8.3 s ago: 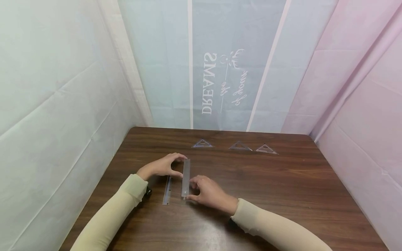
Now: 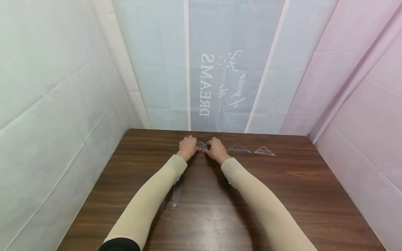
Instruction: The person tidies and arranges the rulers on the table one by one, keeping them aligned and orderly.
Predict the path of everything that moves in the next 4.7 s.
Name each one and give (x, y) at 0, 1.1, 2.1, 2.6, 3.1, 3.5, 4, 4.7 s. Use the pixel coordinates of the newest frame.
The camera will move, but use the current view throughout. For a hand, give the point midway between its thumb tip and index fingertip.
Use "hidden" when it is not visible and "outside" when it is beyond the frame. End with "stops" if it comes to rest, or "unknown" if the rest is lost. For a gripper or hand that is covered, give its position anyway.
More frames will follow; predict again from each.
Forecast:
blue-tinted triangle ruler: (201, 146) (202, 145) (201, 146) (202, 147) (200, 147) (201, 148) (201, 152) (203, 159)
left hand: (201, 147) (201, 147) (202, 148) (202, 149) (201, 148) (201, 149) (201, 153) (202, 161)
right hand: (208, 149) (208, 148) (208, 150) (208, 152) (207, 151) (208, 151) (209, 155) (211, 164)

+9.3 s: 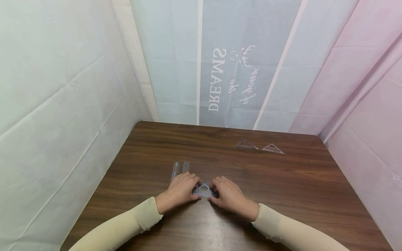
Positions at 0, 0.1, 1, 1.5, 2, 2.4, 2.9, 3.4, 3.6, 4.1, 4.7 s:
left hand: (203, 193) (203, 194) (203, 194) (206, 187) (214, 175) (219, 167) (223, 160) (227, 154) (230, 151) (236, 149) (240, 148)
right hand: (213, 197) (213, 197) (214, 197) (215, 193) (223, 180) (230, 174) (235, 168) (243, 159) (247, 156) (253, 151) (254, 149)

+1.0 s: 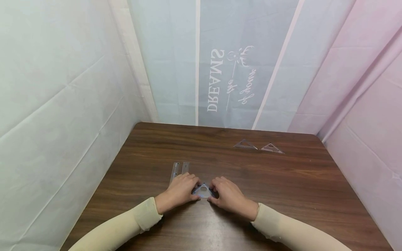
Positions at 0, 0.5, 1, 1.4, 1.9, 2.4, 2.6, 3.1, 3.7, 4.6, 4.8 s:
left hand: (203, 194) (205, 187) (213, 175) (218, 167) (222, 160) (226, 154) (228, 151) (235, 149) (238, 148) (242, 146) (242, 146)
right hand: (213, 197) (214, 193) (222, 180) (229, 174) (234, 168) (241, 159) (245, 156) (251, 151) (253, 149) (252, 145) (252, 145)

